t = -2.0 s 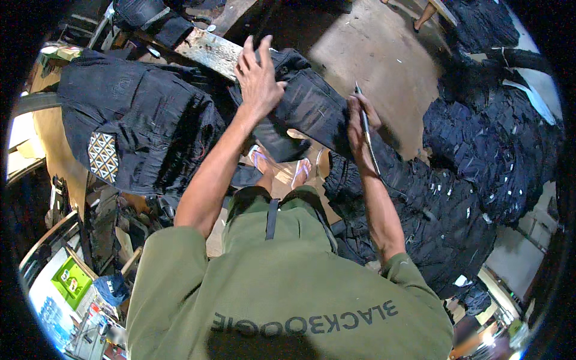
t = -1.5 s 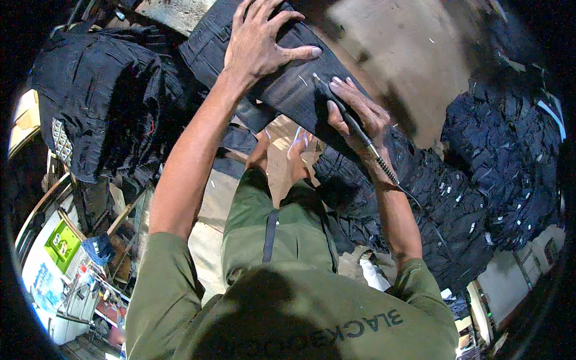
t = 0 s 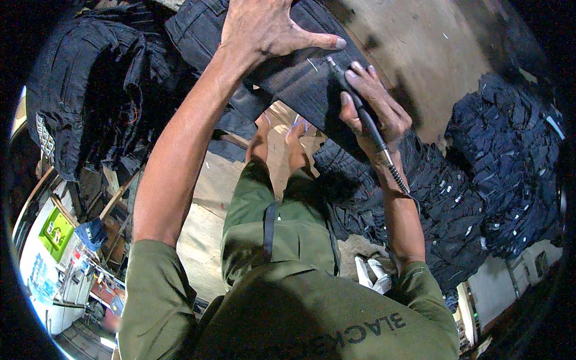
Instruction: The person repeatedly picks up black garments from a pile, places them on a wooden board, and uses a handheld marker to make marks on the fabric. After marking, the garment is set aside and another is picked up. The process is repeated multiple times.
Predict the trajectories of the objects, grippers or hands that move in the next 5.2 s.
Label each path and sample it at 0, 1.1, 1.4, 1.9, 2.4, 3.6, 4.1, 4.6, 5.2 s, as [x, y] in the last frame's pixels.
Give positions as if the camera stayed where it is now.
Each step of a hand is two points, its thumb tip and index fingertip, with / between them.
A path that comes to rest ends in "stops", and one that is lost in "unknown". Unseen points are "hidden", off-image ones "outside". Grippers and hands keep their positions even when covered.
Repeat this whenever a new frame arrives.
black corded pen-shaped marking tool: [360, 108] [360, 118] [366, 116] [361, 116] [368, 120] [368, 127] [424, 179] [432, 182] [352, 120]
black jeans: [301, 76] [303, 84] [302, 83] hidden hidden [302, 79] [298, 48] [341, 84] [295, 54]
right hand: [342, 94]/[345, 77] [349, 100]/[354, 82] [350, 100]/[354, 83] [350, 99]/[354, 82] [355, 104]/[359, 86] [357, 111]/[356, 96] [413, 145]/[429, 142] [432, 157]/[440, 152] [338, 101]/[344, 89]

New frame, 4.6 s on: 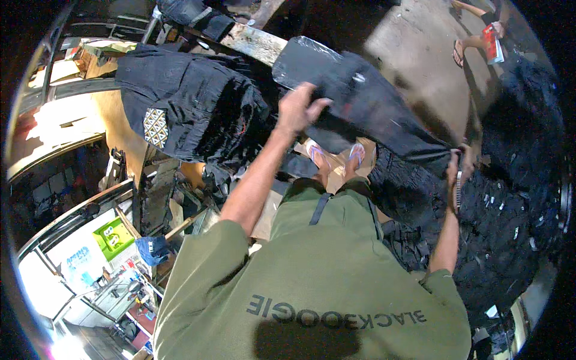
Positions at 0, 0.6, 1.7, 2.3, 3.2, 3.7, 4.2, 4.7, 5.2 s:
black corded pen-shaped marking tool: [460, 173] [384, 128] [378, 123] [370, 126] [369, 126] [371, 124] [372, 124] [373, 126] [379, 126]
black jeans: [373, 108] [343, 91] [350, 88] [350, 90] stops
left hand: [330, 101]/[316, 87] [315, 62]/[298, 51] [311, 64]/[299, 49] [303, 58]/[292, 43] [302, 56]/[290, 43] stops
right hand: [454, 152]/[459, 146] [374, 118]/[374, 108] [362, 106]/[369, 101] [359, 122]/[356, 109] [360, 122]/[355, 110] [361, 120]/[358, 107] [362, 120]/[360, 108] [366, 120]/[363, 109] [369, 121]/[367, 109]

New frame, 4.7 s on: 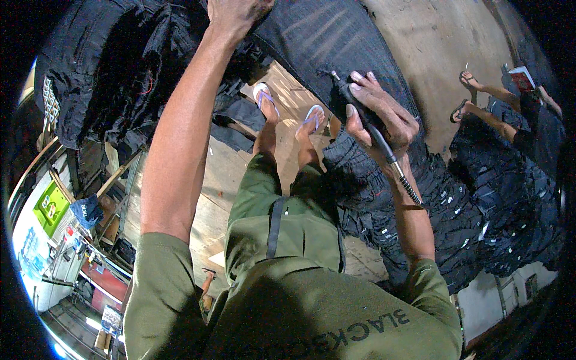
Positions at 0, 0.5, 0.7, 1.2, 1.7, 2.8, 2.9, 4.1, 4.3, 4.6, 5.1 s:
black corded pen-shaped marking tool: [364, 117] [372, 120] [374, 122] [363, 120] [368, 127] [456, 264] [456, 266] [341, 285] [335, 282] [369, 241] [395, 171]
black jeans: [337, 49] [338, 50] [337, 51] [337, 51] [340, 57] [436, 218] [432, 221] hidden hidden hidden hidden
left hand: outside outside outside outside outside [420, 182]/[416, 165] [408, 183]/[402, 170] [181, 160]/[175, 153] [174, 143]/[159, 136] [223, 170]/[222, 155] [321, 188]/[327, 173]
right hand: [353, 102]/[356, 85] [358, 105]/[362, 86] [360, 107]/[364, 87] [349, 107]/[350, 91] [354, 109]/[355, 96] [472, 240]/[477, 246] [469, 242]/[476, 247] [334, 263]/[341, 263] [329, 264]/[336, 263] [365, 220]/[381, 223] [392, 158]/[410, 157]

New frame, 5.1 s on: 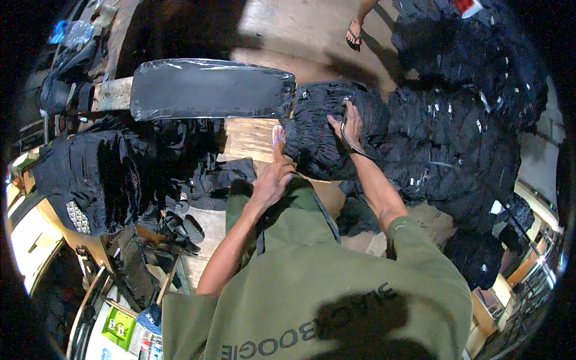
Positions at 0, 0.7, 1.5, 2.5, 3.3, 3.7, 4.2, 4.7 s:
black corded pen-shaped marking tool: [345, 121] [338, 106] [240, 80] [237, 70] [210, 80] [212, 81] stops
black jeans: [328, 121] [336, 125] [212, 88] [219, 86] [211, 98] [212, 102] stops
left hand: [290, 177]/[287, 163] [315, 135]/[308, 133] [153, 93]/[124, 78] [178, 76]/[152, 56] [182, 66]/[157, 57] [182, 65]/[156, 57] [186, 62]/[156, 57] unknown
right hand: [334, 114]/[345, 101] [324, 95]/[335, 83] [207, 82]/[221, 58] [212, 66]/[218, 58] [200, 83]/[194, 73] [203, 82]/[195, 72] [205, 82]/[198, 74] [206, 83]/[200, 74]

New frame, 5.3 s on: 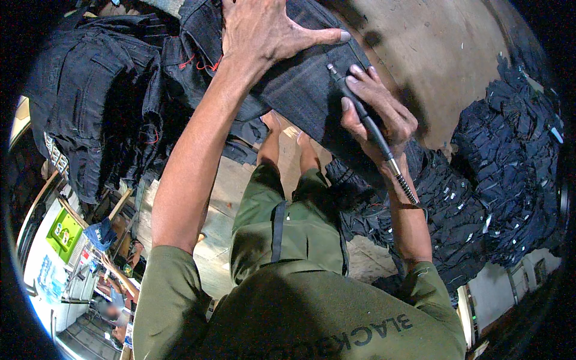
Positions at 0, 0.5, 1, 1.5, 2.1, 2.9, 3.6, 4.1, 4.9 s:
black corded pen-shaped marking tool: [362, 112] [368, 110] [370, 113] [374, 120] [367, 115] [425, 137] [426, 197] [480, 195] [348, 124]
black jeans: [304, 88] [305, 88] [306, 89] [306, 88] [306, 88] [319, 93] [328, 82] [388, 120] [310, 57]
right hand: [350, 94]/[354, 79] [352, 96]/[356, 80] [357, 97]/[359, 82] [364, 102]/[363, 86] [352, 100]/[355, 86] [422, 117]/[414, 99] [422, 177]/[433, 175] [484, 168]/[493, 166] [312, 102]/[347, 87]

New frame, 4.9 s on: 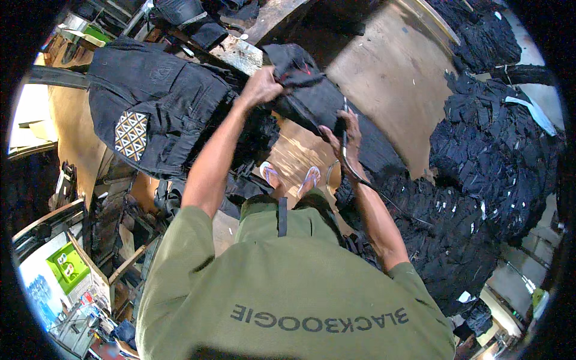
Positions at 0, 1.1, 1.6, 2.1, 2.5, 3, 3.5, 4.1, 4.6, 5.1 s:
black corded pen-shaped marking tool: [345, 133] [329, 126] [329, 123] [328, 126] [330, 126] [332, 126] [336, 125] [342, 125] [332, 129] [346, 128]
left hand: [288, 88]/[283, 76] [274, 74]/[263, 54] [272, 74]/[258, 58] stops
right hand: [323, 126]/[340, 112] [320, 121]/[316, 111] [321, 119]/[318, 109] [322, 120]/[319, 110] [323, 121]/[319, 111] [324, 123]/[320, 112] [326, 122]/[323, 112] [332, 120]/[330, 111] [322, 126]/[320, 116] [342, 121]/[338, 114]

